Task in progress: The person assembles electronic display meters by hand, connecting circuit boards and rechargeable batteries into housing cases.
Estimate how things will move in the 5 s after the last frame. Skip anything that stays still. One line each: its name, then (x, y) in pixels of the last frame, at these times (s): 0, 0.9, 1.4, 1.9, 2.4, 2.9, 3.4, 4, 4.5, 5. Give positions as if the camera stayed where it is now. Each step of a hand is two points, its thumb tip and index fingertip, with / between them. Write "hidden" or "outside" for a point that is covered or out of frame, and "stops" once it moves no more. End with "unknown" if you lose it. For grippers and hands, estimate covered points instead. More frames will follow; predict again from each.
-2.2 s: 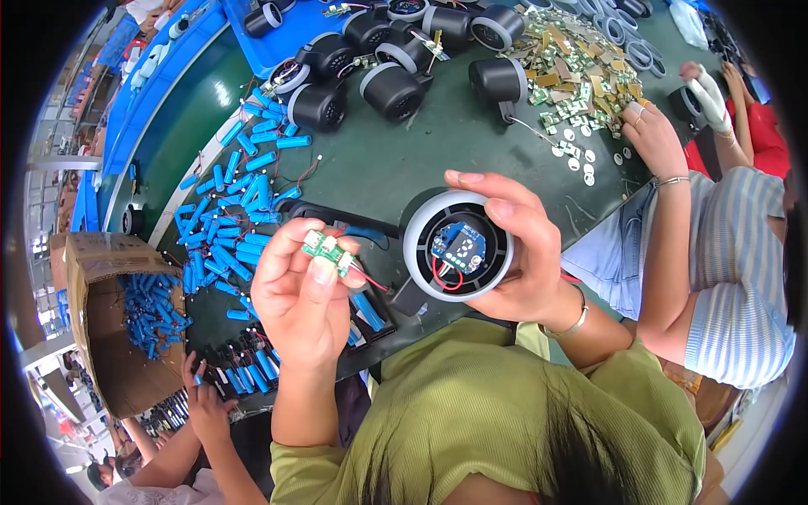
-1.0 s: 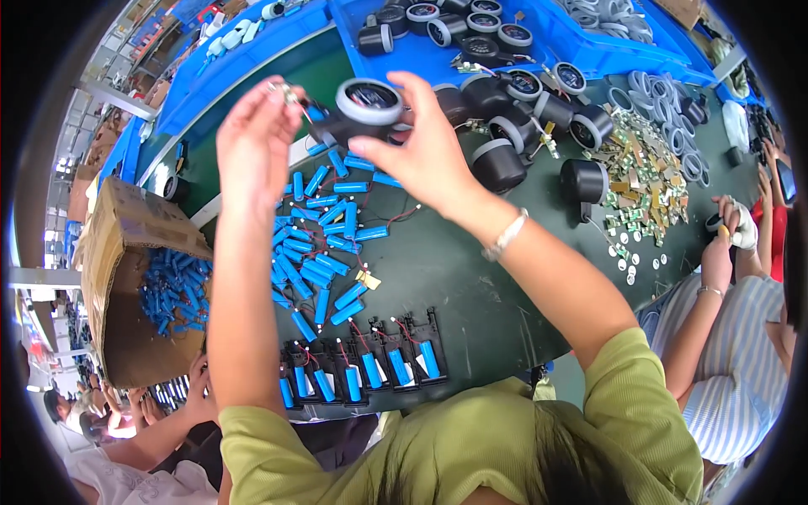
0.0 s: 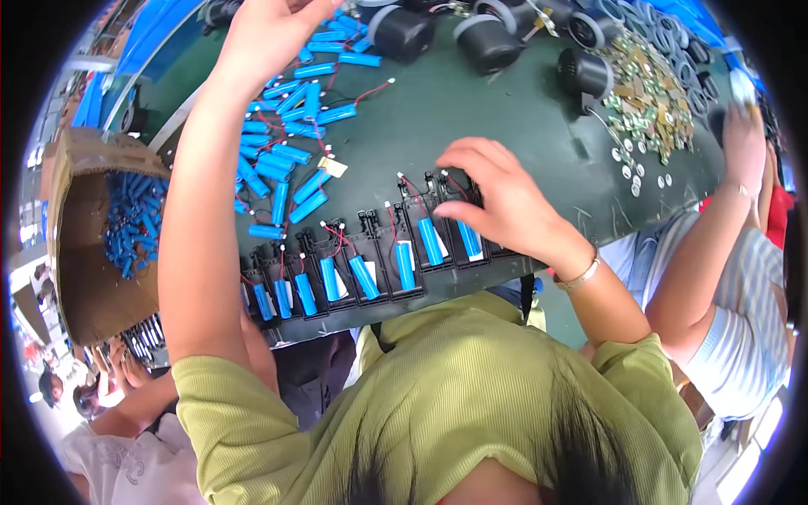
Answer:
black round housing with grey rim and wired circuit board: (401, 33) (431, 38) (458, 55) (475, 102) (508, 121) (519, 125) (510, 114) (515, 108) (520, 131) (504, 128)
black holder with blue battery: (468, 236) (520, 207) (534, 201) (536, 165) (530, 127) (522, 87) (499, 68) (467, 44) (403, 79) (393, 88)
left hand: outside (423, 69)/(401, 25) (428, 20)/(410, 17) (456, 35)/(460, 47) (478, 88)/(481, 91) (493, 106)/(489, 94) (485, 99)/(495, 70) (390, 47)/(416, 19) (314, 106)/(345, 56) (312, 106)/(337, 57)
right hand: (449, 201)/(449, 173) (499, 172)/(509, 168) (514, 165)/(514, 159) (537, 136)/(538, 130) (507, 95)/(512, 91) (512, 115)/(515, 109) (508, 96)/(508, 85) (467, 178)/(496, 97) (488, 201)/(545, 84) (480, 193)/(512, 79)

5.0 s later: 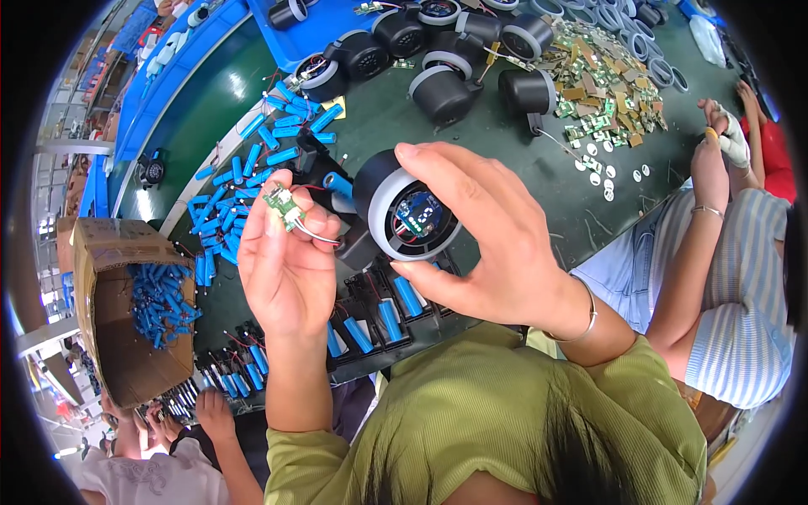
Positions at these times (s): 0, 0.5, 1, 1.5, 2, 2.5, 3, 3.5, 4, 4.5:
black round housing with grey rim and wired circuit board: (407, 208) (351, 177) (177, 114) (163, 146) (163, 146) (163, 146) (163, 146) (163, 146) (157, 166) (150, 131)
black round housing with grey rim and wired circuit board: (441, 95) (441, 95) (441, 95) (441, 95) (393, 158) (383, 184) (372, 211) stops
black holder with blue battery: (331, 179) (290, 154) (205, 145) (153, 145) stops
black holder with blue battery: (441, 281) (441, 281) (434, 280) (448, 252) (492, 255) (486, 240) (496, 243) (500, 249) (505, 260) (503, 265)
left hand: (265, 221)/(276, 169) (211, 179)/(227, 137) (148, 122)/(150, 122) (447, 114)/(419, 61) (406, 189)/(419, 158) (407, 174)/(397, 141) (396, 151)/(384, 126) (431, 157)/(415, 132) (179, 159)/(160, 177) (181, 124)/(165, 131)
right hand: (421, 256)/(410, 155) (365, 226)/(370, 125) (426, 245)/(426, 229) (451, 226)/(451, 220) (502, 224)/(501, 217) (490, 214)/(488, 205) (494, 212)/(493, 205) (508, 213)/(508, 210) (510, 220)/(512, 219) (508, 222)/(509, 220)

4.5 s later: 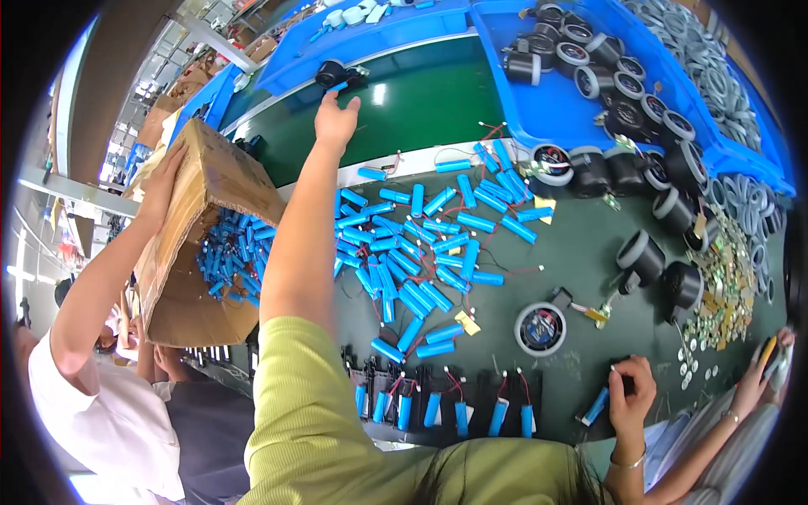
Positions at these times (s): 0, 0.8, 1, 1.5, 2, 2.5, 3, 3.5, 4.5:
black round housing with grey rim and wired circuit board: (540, 328) (553, 348) (556, 353) (564, 367) (590, 363) (591, 355) (592, 357) (591, 359) (589, 364)
black holder with blue battery: (596, 404) (591, 390) (590, 383) (593, 367) (599, 378) (598, 371) (599, 384) (580, 384) (619, 339)
left hand: (357, 98)/(332, 93) (577, 309)/(582, 292) (586, 304)/(588, 288) (598, 325)/(602, 307) (602, 333)/(608, 316) (601, 325)/(610, 307) (603, 338)/(606, 324) (604, 343)/(611, 335) (590, 337)/(612, 311)
right hand: (615, 372)/(617, 371) (610, 365)/(612, 362) (609, 356)/(610, 351) (611, 332)/(610, 327) (610, 341)/(613, 339) (614, 344)/(618, 339) (616, 348)/(617, 343) (607, 362)/(609, 348) (608, 364)/(603, 332)

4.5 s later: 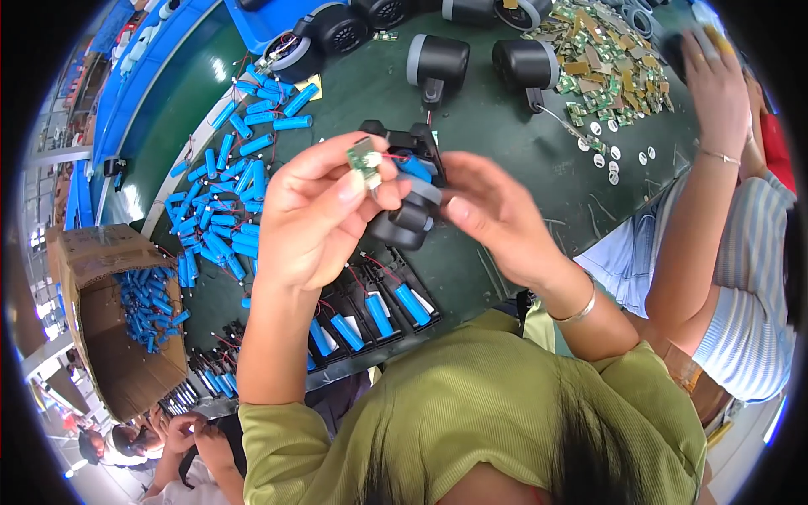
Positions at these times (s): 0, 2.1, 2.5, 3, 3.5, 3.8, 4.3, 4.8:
black round housing with grey rim and wired circuit board: (407, 212) (407, 220) (391, 224) (380, 227) (251, 204) (157, 116) (162, 27) hidden
black holder with blue battery: (409, 160) (323, 199) (309, 201) (300, 206) (196, 160) (135, 95) hidden hidden
left hand: (349, 183)/(371, 136) (264, 243)/(275, 191) (252, 245)/(261, 197) (247, 252)/(255, 200) (140, 195)/(150, 162) (119, 90)/(118, 89) (137, 40)/(130, 47) (126, 47)/(128, 45)

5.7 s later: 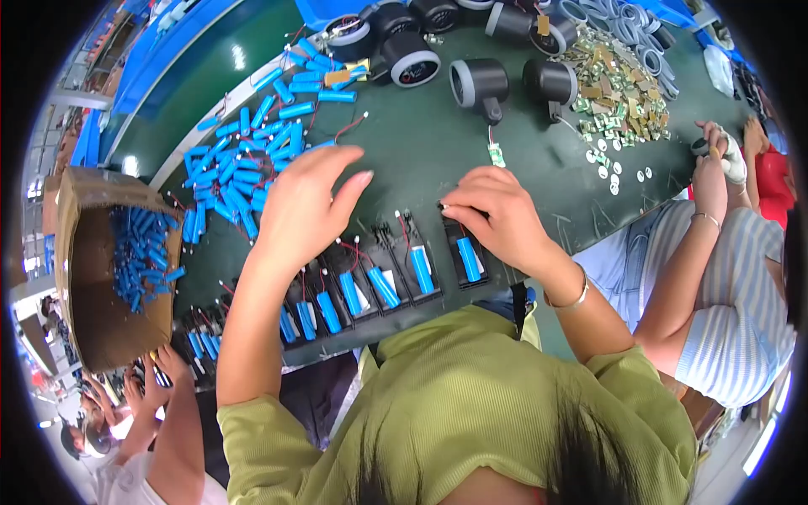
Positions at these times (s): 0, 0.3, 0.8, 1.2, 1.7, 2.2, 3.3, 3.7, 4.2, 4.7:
black round housing with grey rim and wired circuit board: (410, 59) (410, 59) (406, 74) (435, 151) (415, 163) hidden (414, 145) (401, 159) (430, 159) (434, 217)
black holder with blue battery: (468, 256) (470, 249) (520, 223) (498, 184) (467, 193) (410, 195) (435, 50) (365, 73) (356, 128) (349, 155)
left hand: (364, 179)/(356, 157) (358, 71)/(340, 35) (394, 97)/(400, 77) (412, 123)/(414, 114) (408, 134)/(411, 128) (405, 141)/(408, 131) (320, 78)/(338, 42) (301, 117)/(291, 80) (291, 150)/(290, 111) (273, 194)/(281, 138)
right hand: (448, 211)/(448, 202) (468, 212)/(465, 200) (508, 187)/(508, 180) (476, 124)/(472, 120) (434, 125)/(437, 121) (432, 150)/(427, 137) (467, 122)/(440, 115) (467, 123)/(403, 144) (440, 223)/(461, 110) (439, 252)/(468, 191)

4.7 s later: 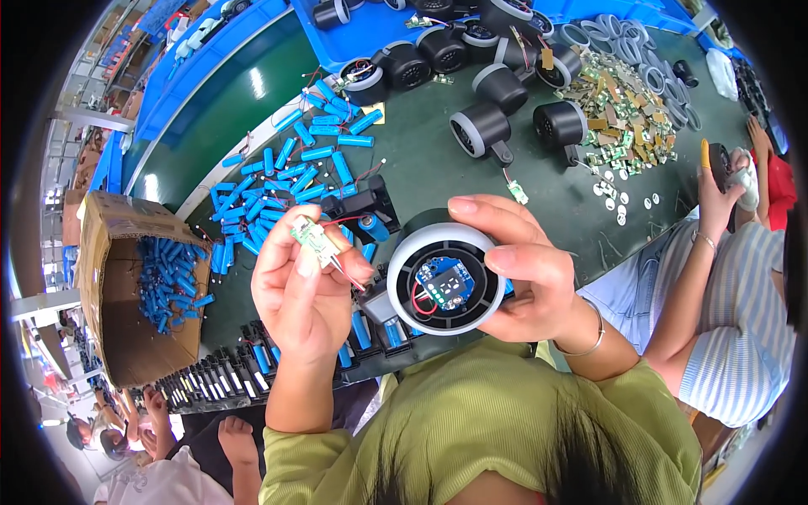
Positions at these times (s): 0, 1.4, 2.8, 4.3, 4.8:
black round housing with grey rim and wired circuit board: (444, 274) (439, 279) (418, 235) (449, 309) (456, 337)
black holder with blue battery: (369, 217) (374, 230) (365, 183) (368, 247) (366, 258)
left hand: (303, 253)/(306, 200) (303, 255)/(318, 200) (303, 182)/(317, 160) (265, 292)/(301, 220) (278, 313)/(313, 238)
right hand: (450, 299)/(471, 256) (443, 299)/(469, 262) (451, 199)/(407, 218) (460, 312)/(471, 291) (458, 342)/(501, 343)

